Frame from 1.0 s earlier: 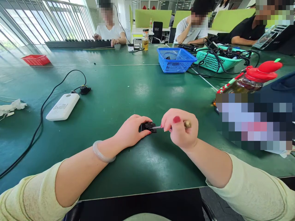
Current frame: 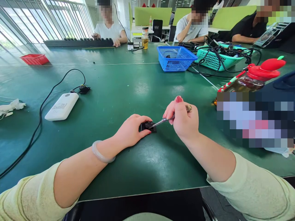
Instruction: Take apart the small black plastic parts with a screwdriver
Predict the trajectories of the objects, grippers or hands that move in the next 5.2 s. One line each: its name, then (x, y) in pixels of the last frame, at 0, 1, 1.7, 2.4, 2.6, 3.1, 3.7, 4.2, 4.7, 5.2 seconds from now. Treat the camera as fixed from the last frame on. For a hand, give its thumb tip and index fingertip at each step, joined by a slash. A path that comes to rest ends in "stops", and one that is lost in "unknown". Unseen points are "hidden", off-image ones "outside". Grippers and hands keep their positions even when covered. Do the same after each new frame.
clear-handled screwdriver: (170, 118) (170, 118) (175, 110) (162, 114) (164, 110) (165, 112) (163, 113) (161, 112) (163, 115) (154, 119)
small black insert with metal contacts: hidden (150, 123) (155, 116) stops
left hand: (150, 131)/(152, 123) (150, 131)/(152, 122) (148, 130)/(152, 113) (149, 131)/(152, 114) (149, 130)/(152, 114) (149, 131)/(152, 116) (148, 131)/(153, 118) (148, 130)/(152, 117) (149, 131)/(153, 118) (149, 131)/(151, 121)
right hand: (177, 95)/(169, 122) (176, 102)/(167, 122) (192, 89)/(174, 111) (157, 106)/(159, 110) (155, 107)/(164, 92) (159, 109)/(161, 97) (155, 113)/(154, 104) (151, 114)/(153, 105) (162, 113)/(164, 102) (157, 115)/(147, 112)

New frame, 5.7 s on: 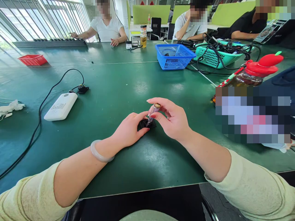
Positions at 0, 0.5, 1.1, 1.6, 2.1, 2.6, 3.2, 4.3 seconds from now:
clear-handled screwdriver: (153, 112) (160, 109) (158, 107) (174, 99) (162, 106) (159, 106) (160, 109) (159, 111)
black plastic housing: (146, 124) (145, 125) (147, 123) (140, 114) (137, 116) (119, 112) (104, 108) (64, 119)
small black insert with metal contacts: (153, 115) (153, 115) (153, 115) (153, 115) (147, 114) hidden hidden (62, 107)
left hand: (147, 128)/(150, 115) (147, 129)/(152, 114) (147, 127)/(151, 115) (135, 116)/(137, 106) (140, 118)/(136, 110) (145, 125)/(148, 116) (109, 111)/(108, 110) (58, 106)/(61, 104)
right hand: (151, 113)/(146, 105) (163, 106)/(161, 101) (153, 106)/(155, 102) (180, 93)/(178, 90) (166, 99)/(163, 100) (161, 100)/(160, 100) (163, 101)/(161, 99) (160, 103)/(158, 100)

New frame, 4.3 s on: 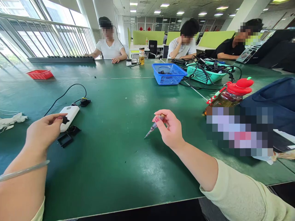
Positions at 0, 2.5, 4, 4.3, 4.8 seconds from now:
clear-handled screwdriver: (155, 126) (154, 127) (154, 128) (154, 129) (166, 126)
black plastic housing: (69, 136) (69, 136) (77, 132) (88, 128) (140, 133)
right hand: (156, 118)/(154, 115) (154, 119)/(153, 117) (154, 120)/(153, 117) (153, 122)/(151, 120) (163, 123)/(164, 115)

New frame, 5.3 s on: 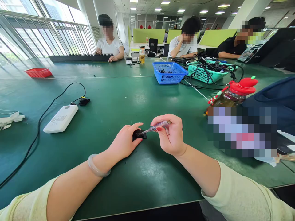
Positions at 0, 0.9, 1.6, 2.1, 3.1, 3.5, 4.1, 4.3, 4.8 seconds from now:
clear-handled screwdriver: (157, 127) (156, 125) (155, 131) (161, 128) (143, 166) (160, 126) (159, 126) (160, 126) (157, 132)
left hand: (139, 138)/(143, 125) (141, 138)/(144, 126) (141, 137)/(145, 128) stops
right hand: (158, 127)/(159, 120) (153, 125)/(156, 118) (148, 132)/(151, 131) (158, 127)/(162, 125) (134, 161)/(135, 163) (159, 120)/(157, 124) (159, 119)/(159, 123) (158, 119)/(158, 123) (150, 130)/(150, 133)

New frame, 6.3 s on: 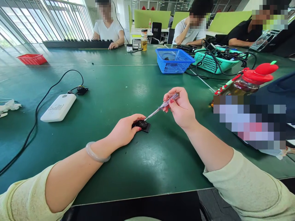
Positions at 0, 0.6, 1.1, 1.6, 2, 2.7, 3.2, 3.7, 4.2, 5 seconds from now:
right hand: (166, 98)/(170, 94) (165, 100)/(166, 92) (164, 99)/(166, 96) (161, 99)/(168, 93) (165, 99)/(169, 92) (164, 100)/(167, 94) (159, 99)/(166, 98) (158, 103)/(164, 98) (158, 103)/(164, 101) (166, 96)/(170, 96)

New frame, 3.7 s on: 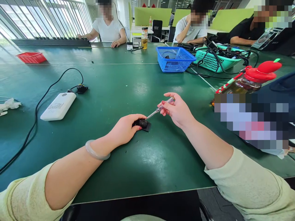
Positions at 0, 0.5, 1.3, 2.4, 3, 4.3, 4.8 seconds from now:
clear-handled screwdriver: (160, 108) (160, 109) (165, 106) (162, 119) (169, 111) (168, 108) (158, 113)
small black insert with metal contacts: hidden hidden hidden (143, 120) (145, 117) (159, 104) hidden
left hand: (141, 126)/(146, 120) (141, 125)/(147, 118) (141, 126)/(146, 120) (143, 126)/(146, 120) (143, 127)/(147, 115) (143, 128)/(146, 113) (143, 129)/(147, 113)
right hand: (159, 102)/(164, 96) (159, 102)/(164, 100) (166, 95)/(170, 95) (154, 119)/(163, 119) (164, 107)/(173, 107) (166, 100)/(172, 99) (152, 112)/(154, 103)

